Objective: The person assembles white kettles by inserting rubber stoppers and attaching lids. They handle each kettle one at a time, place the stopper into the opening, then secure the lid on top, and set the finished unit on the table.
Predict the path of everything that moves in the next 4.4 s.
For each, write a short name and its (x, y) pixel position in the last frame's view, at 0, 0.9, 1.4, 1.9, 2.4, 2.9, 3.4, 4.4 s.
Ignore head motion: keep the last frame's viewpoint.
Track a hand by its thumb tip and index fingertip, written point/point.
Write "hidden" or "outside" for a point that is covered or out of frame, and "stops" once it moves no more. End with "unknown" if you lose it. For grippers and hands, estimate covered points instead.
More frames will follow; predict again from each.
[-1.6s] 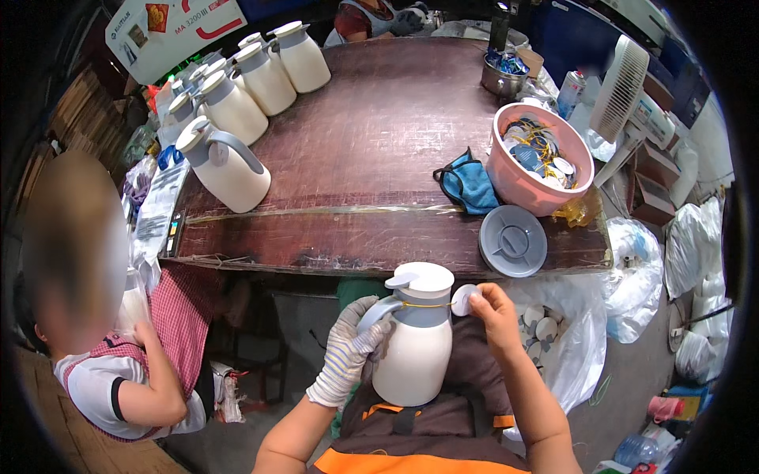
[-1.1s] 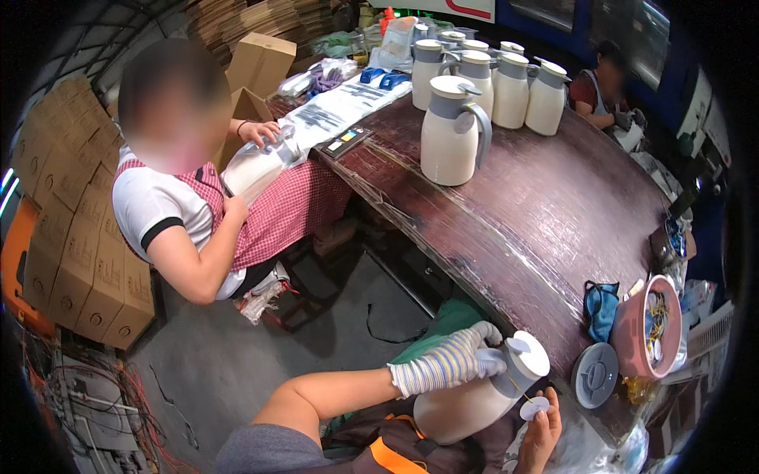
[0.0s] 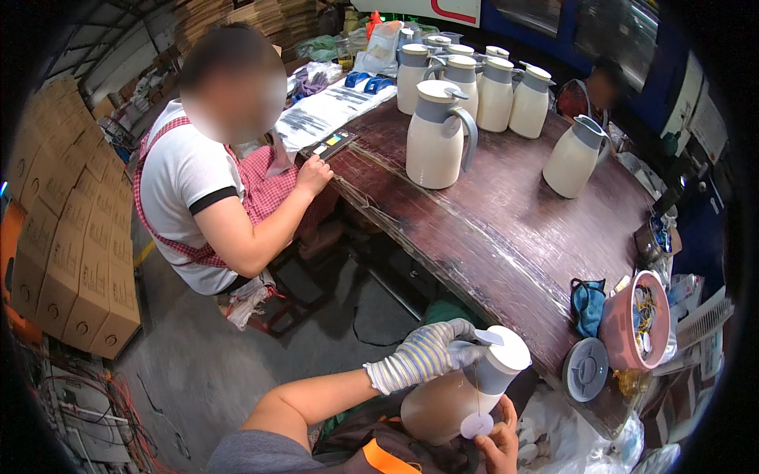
white kettle with gray handle: (460, 393) (459, 392) (461, 396) (459, 394) (461, 398) (463, 396) (485, 340) (443, 124)
round tag on gold string: (477, 425) (468, 430) (463, 429) (481, 420) (483, 419) (483, 424) (466, 364) (433, 110)
left hand: (482, 356)/(477, 340) (483, 356)/(482, 341) (483, 361)/(482, 340) (485, 356)/(483, 339) (482, 363)/(480, 343) (449, 375)/(445, 362) (440, 360)/(449, 341) (457, 231)/(453, 210)
right hand: (478, 435)/(482, 438) (469, 431)/(471, 432) (461, 435)/(468, 433) (487, 425)/(486, 424) (486, 425)/(487, 417) (485, 428)/(484, 422) (501, 415)/(501, 406) (492, 413)/(492, 412)

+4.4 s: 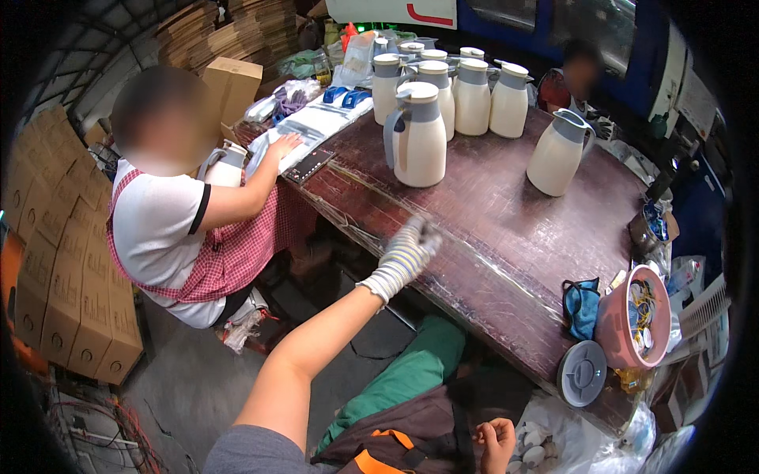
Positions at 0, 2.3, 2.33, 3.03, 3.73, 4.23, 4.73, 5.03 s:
white kettle with gray handle: (556, 155) (577, 170) (578, 171) (566, 433) (499, 398) (531, 399) (524, 403) (519, 403)
left hand: (438, 244)/(433, 222) (560, 139)/(559, 127) (559, 142)/(558, 131) (545, 418)/(574, 381) (495, 414)/(499, 399) (506, 397)/(508, 379) (491, 404)/(495, 384) (491, 405)/(499, 383)
right hand: (486, 423)/(487, 423) (505, 403)/(490, 410) (506, 402)/(491, 410) (504, 393)/(490, 381) (518, 453)/(519, 453) (489, 455)/(494, 455) stops

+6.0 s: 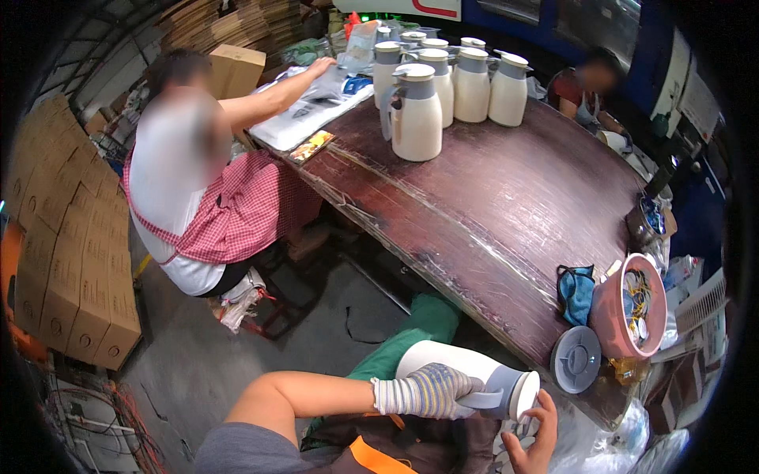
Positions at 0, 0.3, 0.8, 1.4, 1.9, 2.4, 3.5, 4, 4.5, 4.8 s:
white kettle with gray handle: (463, 377) (453, 377) (444, 393) (464, 377) (432, 387) (462, 374) (490, 365) (483, 366) (492, 365) (503, 363)
white kettle lid with gray lever: (525, 396) (515, 406) (489, 416) (518, 399) (481, 413) (528, 363) (520, 326) (520, 329) (532, 329) (539, 326)
round tag on gold string: hidden hidden hidden hidden hidden hidden (623, 303) (509, 388) (485, 336) (511, 359)
left hand: (473, 412)/(478, 393) (464, 421)/(470, 404) (460, 381)/(475, 364) (473, 408)/(481, 387) (469, 370)/(480, 357) (482, 413)/(497, 394) (497, 385)/(500, 384) (478, 365)/(481, 367) (483, 330)/(480, 330) (482, 361)/(502, 351)
right hand: (508, 429)/(535, 403) (505, 409)/(531, 381) (470, 428)/(492, 396) (500, 403)/(526, 377) (448, 450)/(467, 403) (528, 386)/(541, 355) (632, 300)/(633, 293) (529, 389)/(527, 387) (547, 390)/(536, 387) (513, 379)/(520, 354)

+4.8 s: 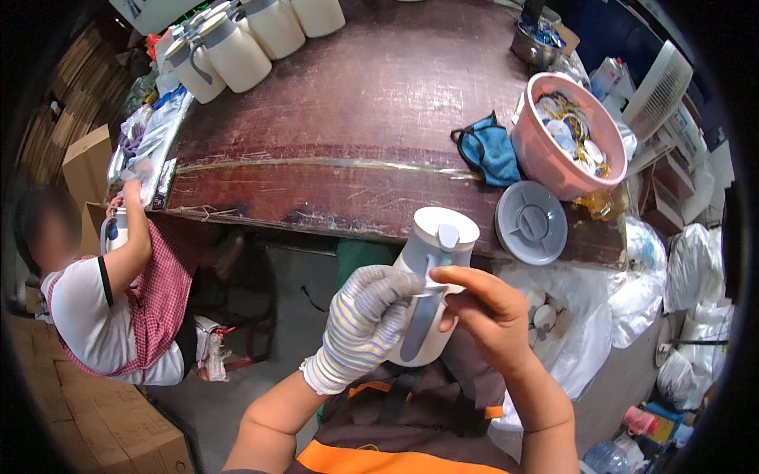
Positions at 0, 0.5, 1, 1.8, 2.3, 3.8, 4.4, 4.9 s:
white kettle with gray handle: (425, 294) (435, 305) (383, 342) (424, 405) (410, 390) (214, 109) (200, 65) (200, 65)
white kettle lid with gray lever: (446, 226) (461, 245) (388, 303) (487, 381) (451, 352) (174, 72) (175, 38) (175, 38)
round tag on gold string: (432, 284) (449, 253) (438, 317) (409, 319) (398, 337) hidden (210, 82) (210, 82)
left hand: (399, 303)/(412, 282) (423, 306)/(413, 266) (378, 312)/(363, 279) (361, 306)/(346, 275) (352, 296)/(343, 273) (224, 144)/(196, 141) (284, 171)/(268, 162) (300, 136)/(306, 115)
right hand: (451, 304)/(438, 274) (467, 273)/(465, 260) (452, 332)/(447, 323) (447, 338)/(437, 336) (429, 362)/(421, 359) (440, 317)/(442, 301) (463, 291)/(457, 287) (463, 294)/(457, 292)

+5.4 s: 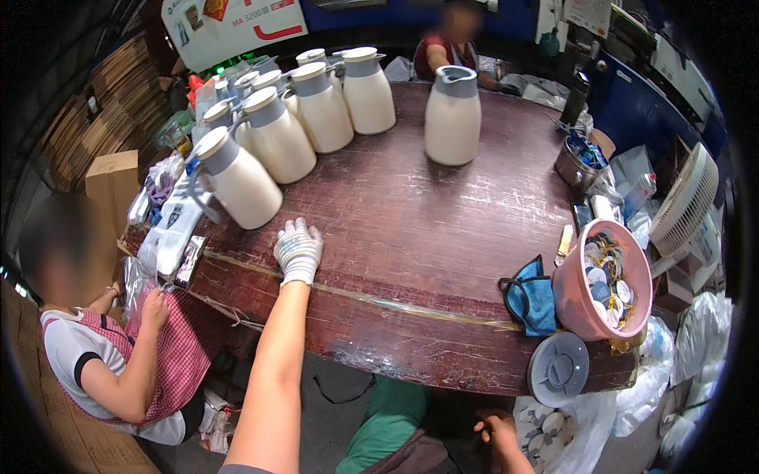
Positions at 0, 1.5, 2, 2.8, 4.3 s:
white kettle with gray handle: (452, 117) (399, 407) (395, 470) (407, 469) outside
left hand: (311, 230)/(298, 220) (346, 395)/(364, 379) (385, 446)/(388, 429) (406, 435)/(392, 438) (445, 459)/(400, 456)
right hand: (484, 415)/(477, 416) (483, 472)/(483, 447) outside/(446, 466) outside/(456, 468) outside/(454, 454)

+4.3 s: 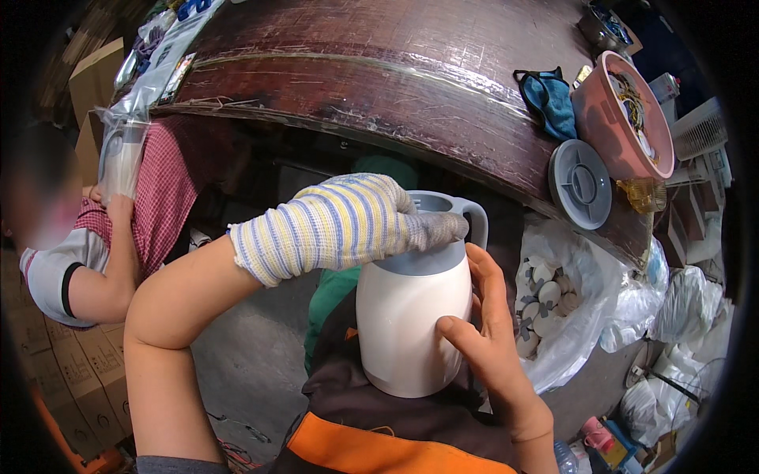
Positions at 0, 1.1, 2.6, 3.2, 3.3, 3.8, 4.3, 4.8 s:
left hand: (466, 228)/(398, 242) (463, 238)/(403, 246) (459, 240)/(403, 246) (459, 242)/(404, 244) (457, 241)/(404, 242) (460, 242)/(403, 247) (457, 242)/(400, 244) (463, 242)/(408, 246)

